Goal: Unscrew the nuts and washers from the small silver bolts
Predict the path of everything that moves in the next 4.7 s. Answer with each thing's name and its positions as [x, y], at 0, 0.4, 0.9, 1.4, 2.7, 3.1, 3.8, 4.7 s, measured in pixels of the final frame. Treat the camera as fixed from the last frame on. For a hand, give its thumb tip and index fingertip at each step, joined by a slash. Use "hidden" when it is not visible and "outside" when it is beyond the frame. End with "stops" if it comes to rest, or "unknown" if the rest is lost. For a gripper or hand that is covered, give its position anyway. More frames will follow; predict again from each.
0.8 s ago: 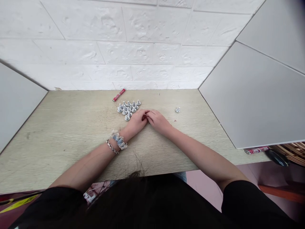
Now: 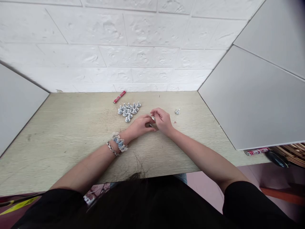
small silver screw piece: hidden [158, 115] [158, 115] hidden hidden hidden hidden [165, 106]
left hand: [156, 130]/[154, 125] [152, 123]/[152, 124] [149, 119]/[152, 118] [143, 115]/[147, 112] [146, 117]/[146, 109] [147, 120]/[142, 111] [151, 124]/[149, 113] [156, 129]/[158, 124]
right hand: [156, 113]/[150, 114] [154, 114]/[150, 115] [154, 114]/[150, 115] [146, 122]/[143, 108] [161, 108]/[160, 102] [154, 113]/[152, 110] [154, 113]/[152, 111] [148, 117]/[150, 117]

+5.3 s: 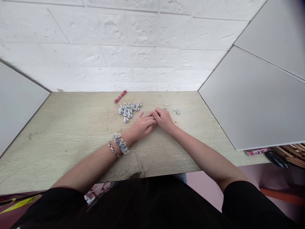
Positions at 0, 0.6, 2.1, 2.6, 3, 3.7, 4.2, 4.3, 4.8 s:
small silver bolt: [151, 115] [151, 116] [155, 141] [149, 139] [147, 133] [149, 117] stops
left hand: [150, 125]/[157, 125] [153, 118]/[155, 111] [146, 113]/[149, 112] [147, 113]/[150, 113] [147, 113]/[149, 114] [146, 117]/[146, 108] [151, 113]/[153, 112] [151, 113]/[153, 111] [152, 118]/[151, 115]
right hand: [152, 111]/[156, 117] [153, 111]/[154, 117] [145, 128]/[150, 128] [140, 147]/[145, 137] [142, 134]/[145, 134] [151, 116]/[145, 113] [151, 115]/[147, 114] [151, 115]/[148, 113] [152, 112]/[151, 121]

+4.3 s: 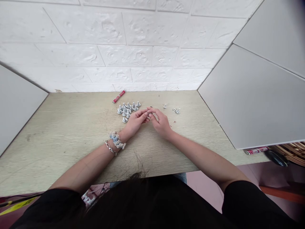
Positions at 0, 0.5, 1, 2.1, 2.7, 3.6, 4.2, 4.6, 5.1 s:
left hand: [150, 113]/[152, 111] [151, 118]/[150, 115] [152, 118]/[149, 117] [153, 118]/[151, 114] [152, 116]/[148, 118] [149, 111]/[147, 124] stops
right hand: [150, 115]/[147, 113] [152, 112]/[150, 121] [148, 114]/[150, 122] [149, 113]/[150, 119] [149, 114]/[149, 119] [148, 117]/[146, 116] [146, 120]/[146, 115] [146, 117]/[148, 115] [147, 117]/[148, 124]

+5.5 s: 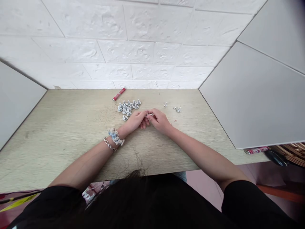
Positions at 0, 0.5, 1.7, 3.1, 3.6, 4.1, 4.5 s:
left hand: [148, 110]/[149, 122] [149, 110]/[148, 121] [149, 111]/[149, 122] [152, 115]/[149, 124] [152, 115]/[150, 123] [152, 113]/[151, 121] [153, 112]/[150, 121]

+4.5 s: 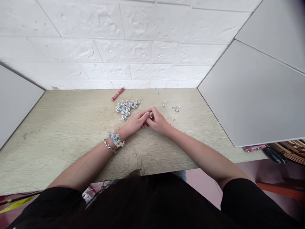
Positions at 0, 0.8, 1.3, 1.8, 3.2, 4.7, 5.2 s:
left hand: [152, 112]/[149, 120] [150, 112]/[150, 119] [149, 111]/[150, 116] [150, 111]/[150, 114] [150, 111]/[148, 118] [149, 109]/[149, 116] [153, 114]/[153, 113]
right hand: [147, 119]/[148, 115] [146, 117]/[145, 117] [145, 117]/[147, 115] [145, 117]/[148, 115] [145, 117]/[146, 115] [145, 116]/[147, 119] [148, 112]/[149, 116]

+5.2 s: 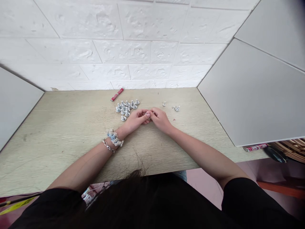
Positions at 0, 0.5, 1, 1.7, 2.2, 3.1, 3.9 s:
small silver bolt: hidden hidden hidden [146, 117] [143, 136] hidden [150, 116]
left hand: [153, 114]/[152, 113] [151, 113]/[150, 115] [150, 111]/[149, 116] [149, 112]/[149, 115] [148, 120]/[150, 122] [147, 112]/[147, 114] [147, 113]/[148, 113]
right hand: [148, 112]/[149, 116] [148, 112]/[150, 117] [148, 113]/[148, 118] [146, 117]/[145, 117] [142, 127]/[146, 128] [147, 125]/[149, 118] [150, 118]/[150, 117]

